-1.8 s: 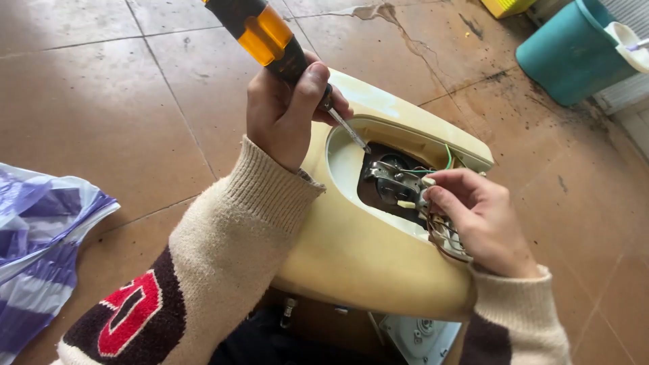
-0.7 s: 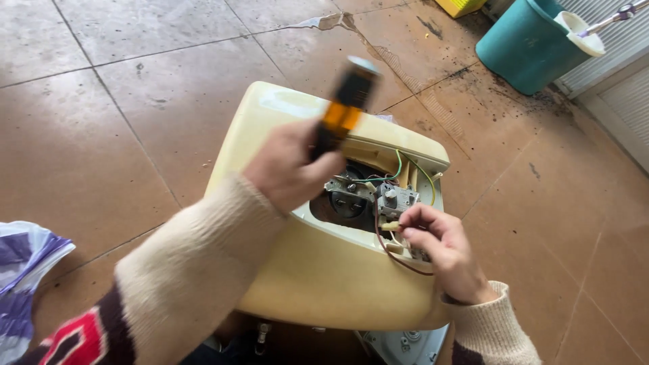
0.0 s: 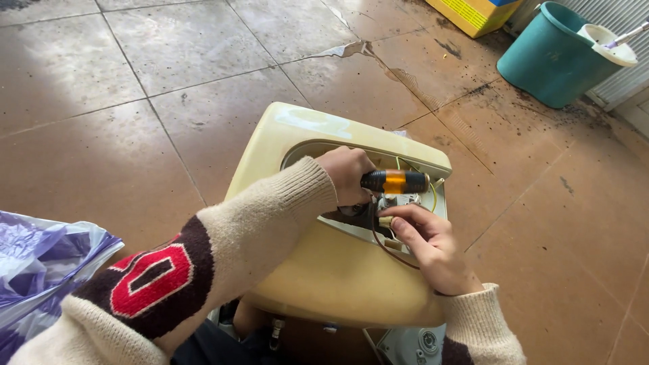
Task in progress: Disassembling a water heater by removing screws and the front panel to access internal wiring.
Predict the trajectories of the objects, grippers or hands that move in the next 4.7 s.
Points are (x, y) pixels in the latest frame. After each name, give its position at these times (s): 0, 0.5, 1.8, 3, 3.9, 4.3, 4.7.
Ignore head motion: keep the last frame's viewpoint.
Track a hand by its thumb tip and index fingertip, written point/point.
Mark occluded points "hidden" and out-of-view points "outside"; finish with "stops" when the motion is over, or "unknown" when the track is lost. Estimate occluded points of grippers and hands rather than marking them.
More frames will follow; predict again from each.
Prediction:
orange and black screwdriver: (377, 181) (350, 168) (351, 181) (344, 177) (335, 163) stops
brown wire with cream connector: (381, 246) (387, 234) (378, 238) (374, 231) (382, 231) stops
left hand: (368, 198)/(375, 195) (351, 187)/(348, 182) (352, 200)/(348, 195) (340, 194)/(334, 185) (323, 175)/(322, 157) (324, 177)/(322, 161) (321, 179)/(319, 161)
right hand: (395, 223)/(379, 215) (405, 208)/(393, 202) (404, 198)/(391, 197) (394, 196)/(386, 197) (374, 197)/(366, 190) (372, 202)/(367, 191) (370, 201)/(375, 200)

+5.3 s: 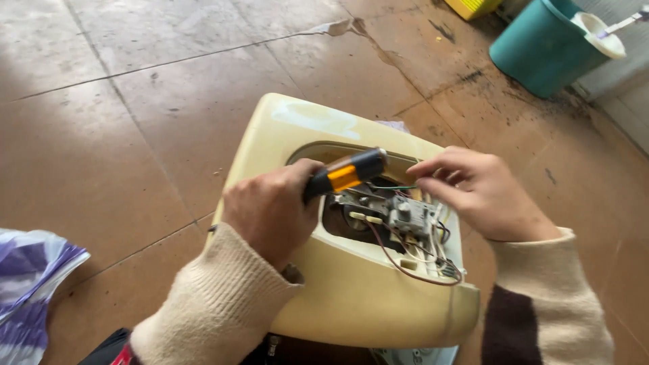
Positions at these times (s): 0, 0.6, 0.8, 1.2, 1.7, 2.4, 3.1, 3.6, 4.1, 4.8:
orange and black screwdriver: (324, 182) (202, 133) (250, 154) (318, 156) (347, 208) outside (436, 356) (338, 237) (281, 200) (359, 290)
small screw: hidden hidden hidden hidden (488, 335) (483, 348) outside (394, 258) (335, 214) (410, 329)
left hand: (316, 176)/(316, 170) (207, 142)/(195, 146) (257, 162)/(257, 150) (318, 154)/(319, 150) (354, 178)/(364, 175) outside outside (381, 268)/(383, 242) (313, 215)/(326, 202) (387, 325)/(398, 317)
right hand: (421, 189)/(409, 175) (454, 343)/(450, 334) outside/(450, 362) outside (485, 343)/(492, 338) outside outside (429, 351)/(434, 345) (434, 358)/(431, 362) (455, 353)/(475, 357)

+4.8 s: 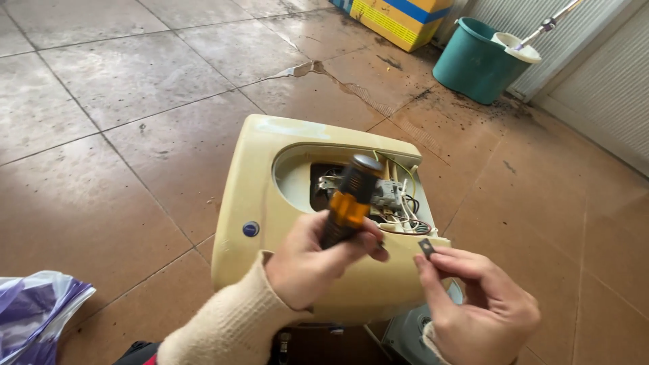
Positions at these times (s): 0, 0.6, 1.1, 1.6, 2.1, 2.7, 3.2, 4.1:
orange and black screwdriver: (342, 222) (350, 222) (346, 222) (329, 150) (344, 149) (342, 145) (345, 147) (342, 152)
small screw: (383, 243) (388, 244) (382, 238) (353, 203) (334, 181) (337, 180) (333, 179) hidden
small dark metal plate: (427, 248) (392, 248) (384, 243) (355, 208) (336, 184) (338, 182) (333, 182) hidden
left hand: (366, 243)/(374, 238) (377, 242)/(382, 237) (374, 239)/(377, 228) (348, 172)/(352, 168) (334, 176)/(328, 174) (334, 175)/(334, 164) (335, 169)/(336, 162) (326, 175)/(335, 169)
right hand: (422, 266)/(435, 262) (387, 260)/(394, 255) (379, 255)/(386, 253) (366, 197)/(362, 177) (341, 181)/(342, 172) (345, 181)/(341, 174) (343, 178)/(340, 173) (362, 176)/(350, 167)

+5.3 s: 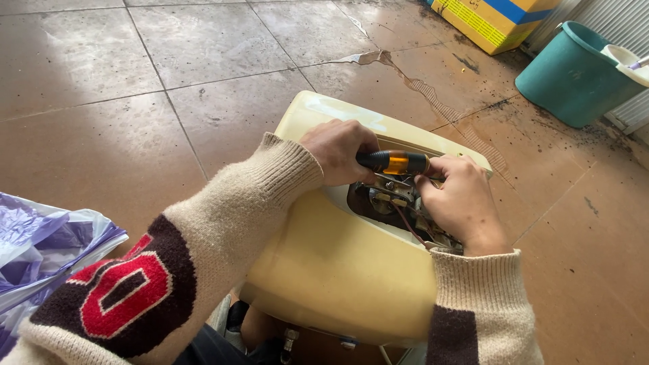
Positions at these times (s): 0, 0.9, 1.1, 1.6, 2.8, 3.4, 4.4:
orange and black screwdriver: (381, 161) (382, 161) (386, 162) (386, 130) (389, 126) (392, 124) (385, 141)
green and yellow ground wire: (434, 180) (431, 171) (443, 142) (409, 159) (397, 156) (409, 142) (415, 147)
left hand: (372, 178)/(376, 164) (374, 183)/(363, 173) (372, 180)/(370, 169) (387, 153)/(382, 134) (378, 148)/(373, 155) (393, 140)/(395, 146) (383, 170)/(378, 171)
right hand: (421, 181)/(415, 182) (433, 168)/(416, 166) (454, 155)/(438, 148) (425, 169)/(414, 164) (411, 158)/(396, 161) (419, 143)/(406, 142) (448, 143)/(439, 134)

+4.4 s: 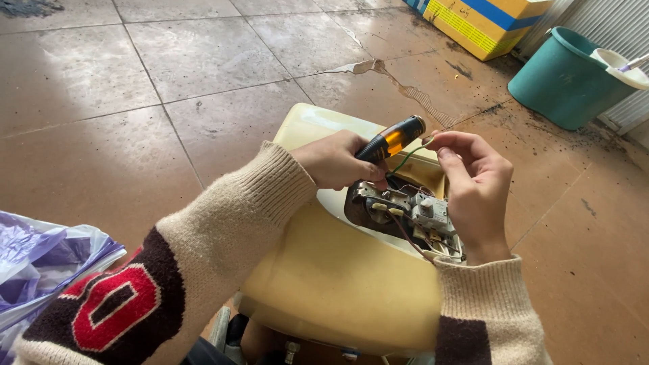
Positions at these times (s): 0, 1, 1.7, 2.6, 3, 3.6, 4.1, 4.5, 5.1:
green and yellow ground wire: (409, 155) (394, 179) (390, 184) (377, 176) (386, 179) (387, 176) (379, 172) (380, 170) (379, 166)
left hand: (379, 177)/(375, 179) (364, 171)/(362, 183) (362, 175)/(366, 183) (373, 171)/(361, 178) (365, 177)/(358, 181) (365, 179)/(355, 178) (360, 174)/(358, 176) (359, 175)/(360, 175) (368, 180)/(364, 163)
right hand: (443, 149)/(433, 140) (398, 178)/(409, 178) (400, 192)/(396, 189) (373, 188)/(370, 185) stops

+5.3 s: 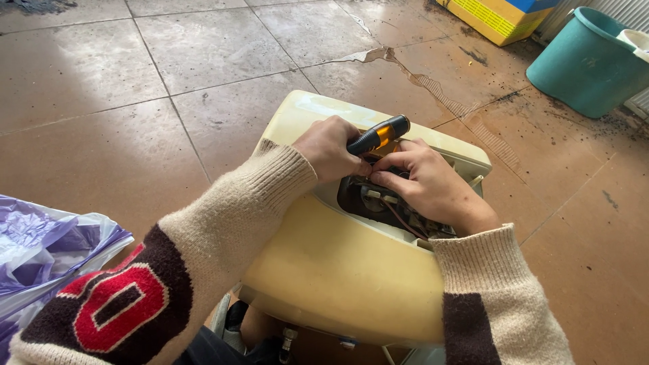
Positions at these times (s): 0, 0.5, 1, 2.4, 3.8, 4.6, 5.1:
green and yellow ground wire: (375, 160) (372, 158) (373, 161) (393, 180) (388, 177) hidden hidden
left hand: (367, 173)/(363, 157) (364, 168)/(361, 154) (366, 171)/(363, 160) (366, 177)/(363, 156) (353, 176)/(358, 166) stops
right hand: (373, 176)/(370, 177) (373, 177)/(369, 178) (370, 178)/(369, 178) (362, 187)/(356, 175) (361, 182)/(358, 176) (361, 177)/(356, 172) (364, 176)/(359, 172)

